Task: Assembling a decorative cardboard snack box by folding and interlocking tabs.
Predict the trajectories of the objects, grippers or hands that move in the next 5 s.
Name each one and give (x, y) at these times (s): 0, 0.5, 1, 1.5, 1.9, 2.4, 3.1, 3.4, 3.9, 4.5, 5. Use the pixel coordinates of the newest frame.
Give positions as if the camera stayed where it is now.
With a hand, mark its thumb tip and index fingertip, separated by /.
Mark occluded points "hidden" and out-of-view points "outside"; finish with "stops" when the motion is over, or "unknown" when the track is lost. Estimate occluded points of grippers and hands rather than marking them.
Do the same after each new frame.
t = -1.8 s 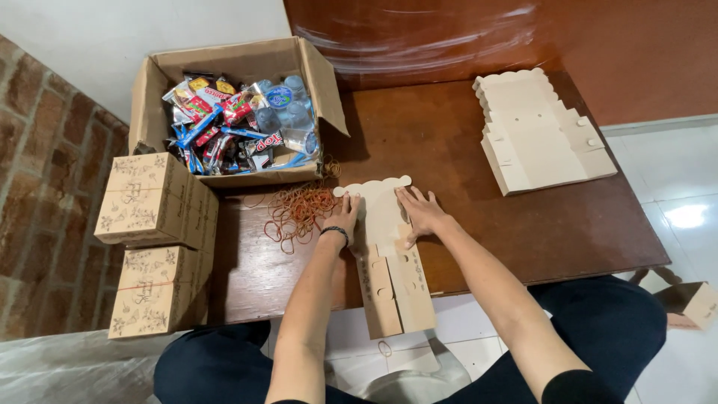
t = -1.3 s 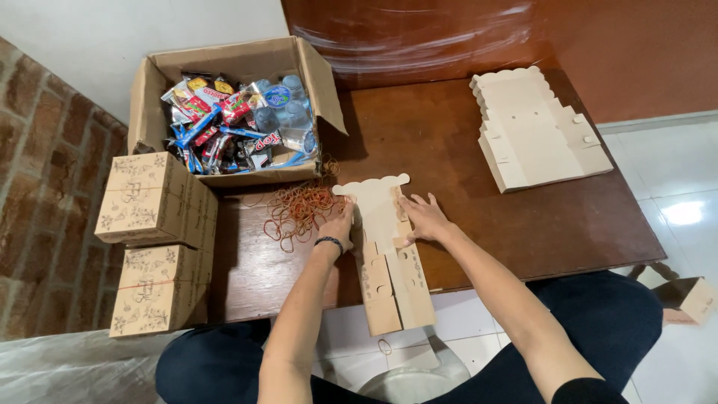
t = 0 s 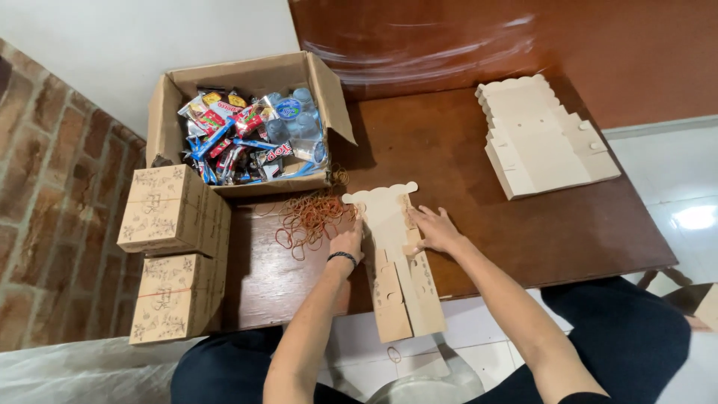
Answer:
decorative cardboard snack box blank: (396, 260) (396, 262) (395, 262) (394, 262) (386, 241) stops
left hand: (361, 256)/(359, 221) (362, 259)/(362, 232) (367, 265)/(358, 236) (388, 363)/(387, 291) (377, 319)/(379, 281) (384, 313)/(389, 290) (374, 320)/(362, 280) (376, 315)/(366, 282) (374, 301)/(377, 295) (380, 293)/(375, 291) (371, 284)/(369, 278)
right hand: (416, 250)/(408, 212) (416, 252)/(410, 219) (415, 252)/(419, 226) (427, 363)/(418, 282) (425, 314)/(411, 279) (426, 306)/(410, 287) (425, 312)/(427, 272) (428, 307)/(423, 280) (433, 292)/(427, 289) (428, 288)/(432, 285) (425, 281)/(427, 267)

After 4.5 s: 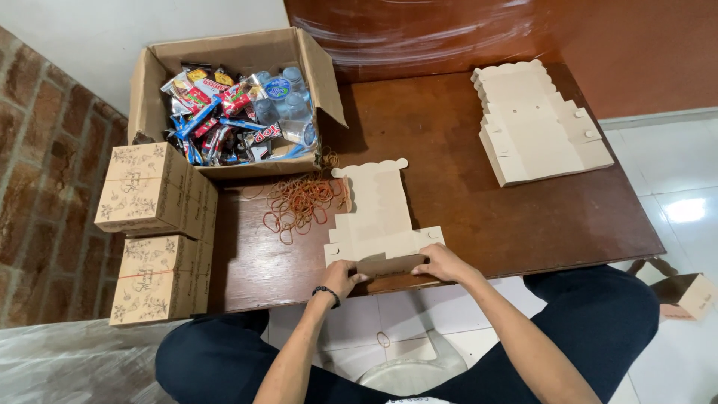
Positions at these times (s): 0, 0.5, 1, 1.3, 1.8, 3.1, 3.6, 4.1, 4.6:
left hand: (367, 277)/(362, 274) (359, 268)/(357, 262) (354, 272)/(364, 257) (359, 271)/(365, 261) (350, 278)/(364, 256) (350, 277)/(364, 256) (365, 279)/(365, 257) stops
right hand: (417, 272)/(420, 269) (414, 266)/(416, 251) (409, 264)/(399, 243) (383, 287)/(376, 272) (362, 304)/(364, 281) (410, 297)/(411, 268) (416, 278)/(426, 265) (364, 243)/(364, 221) (377, 219)/(389, 194)

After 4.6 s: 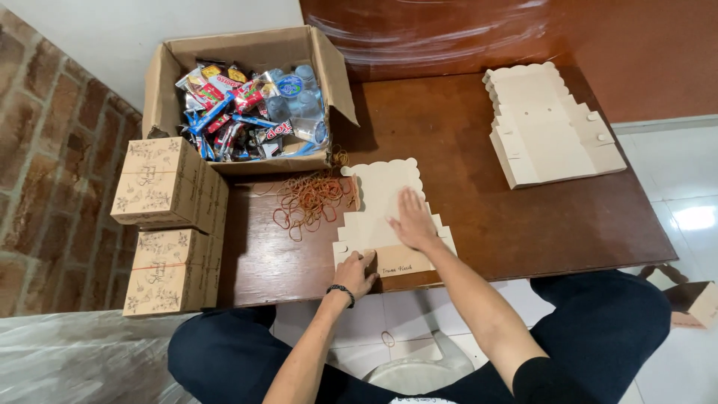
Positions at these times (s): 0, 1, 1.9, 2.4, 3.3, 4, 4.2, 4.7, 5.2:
decorative cardboard snack box blank: (389, 222) (392, 222) (390, 222) (394, 237) (396, 261) (395, 265) stops
left hand: (375, 276)/(374, 256) (369, 279)/(374, 260) (359, 282)/(373, 253) (360, 280)/(371, 255) (365, 267)/(368, 259) (367, 274)/(370, 268) (364, 277)/(368, 272) (362, 274)/(366, 274) (367, 271)/(368, 270)
right hand: (386, 219)/(399, 194) (351, 203)/(350, 188) (413, 203)/(413, 192) (421, 222)/(426, 212) (425, 264)/(420, 247) (457, 268)/(423, 256) (465, 265)/(431, 260) (415, 252)/(422, 236) (378, 253)/(385, 234)

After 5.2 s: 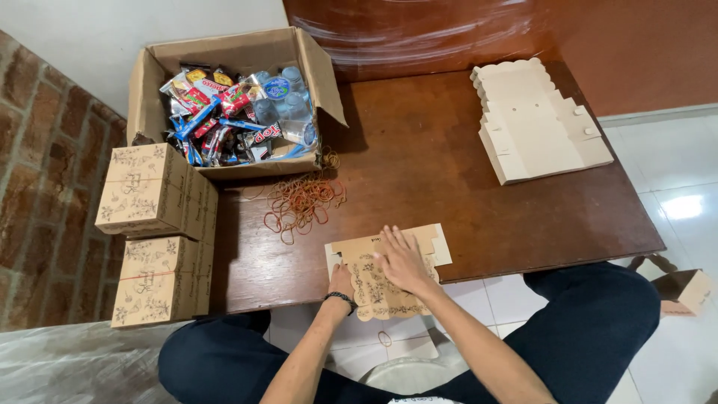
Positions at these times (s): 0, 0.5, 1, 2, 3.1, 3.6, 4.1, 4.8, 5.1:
left hand: (363, 271)/(364, 270) (362, 277)/(365, 270) (365, 281)/(366, 281) (363, 280)/(362, 278) (362, 280)/(362, 277) (362, 280)/(362, 278) (361, 278)/(362, 280) (365, 281)/(366, 285) (369, 279)/(368, 279)
right hand: (373, 253)/(379, 234) (342, 256)/(341, 243) (343, 261)/(339, 247) (374, 255)/(376, 240) (394, 249)/(397, 232) (396, 248)/(398, 231) (396, 250)/(399, 233) (411, 249)/(421, 235) (388, 297)/(393, 251)

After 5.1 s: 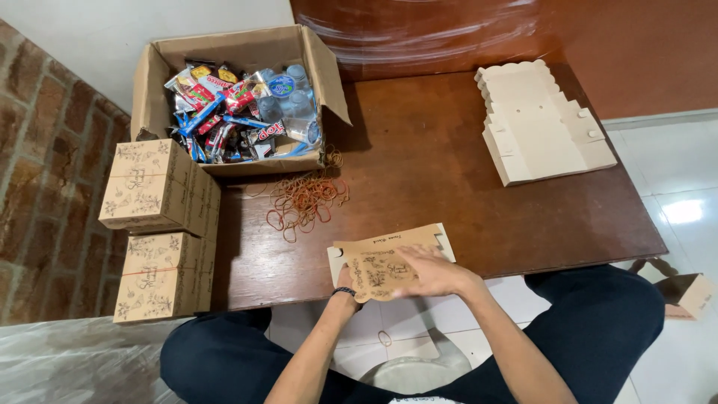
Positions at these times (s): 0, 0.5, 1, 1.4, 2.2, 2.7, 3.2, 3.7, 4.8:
decorative cardboard snack box blank: (392, 261) (390, 254) (390, 253) (388, 252) (387, 238) stops
left hand: (371, 279)/(370, 279) (385, 275)/(382, 264) (375, 274)/(374, 272) (379, 285)/(366, 280) (378, 284)/(365, 277) (374, 287)/(366, 271) (374, 295)/(365, 275) (372, 297)/(363, 290) (378, 276)/(379, 281)
right hand: (391, 297)/(396, 250) (423, 278)/(399, 253) (428, 264)/(406, 261) (423, 236)/(407, 235) (401, 238)/(390, 229) (396, 256)/(390, 236) (371, 245)/(376, 229) (334, 244)/(340, 230) (345, 245)/(343, 228)

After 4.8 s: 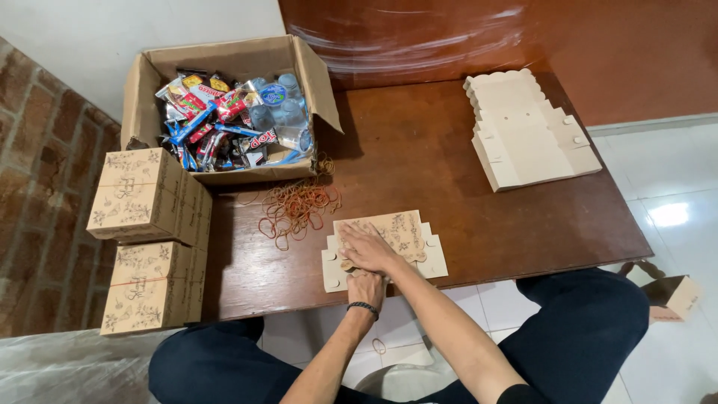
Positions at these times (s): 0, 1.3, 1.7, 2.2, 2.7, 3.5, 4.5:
decorative cardboard snack box blank: (383, 247) (383, 248) (384, 247) (386, 247) (384, 247) (385, 229) (383, 228)
left hand: (373, 281)/(374, 286) (376, 276)/(373, 282) (380, 273)/(373, 279) (376, 272)/(366, 263) (373, 273)/(364, 260) (381, 274)/(364, 259) (376, 273)/(350, 246)
right hand: (339, 251)/(337, 233) (392, 230)/(398, 212) (414, 229)/(418, 211) (396, 283)/(392, 240) (401, 261)/(387, 235) (405, 180)/(400, 160) (428, 278)/(434, 244)

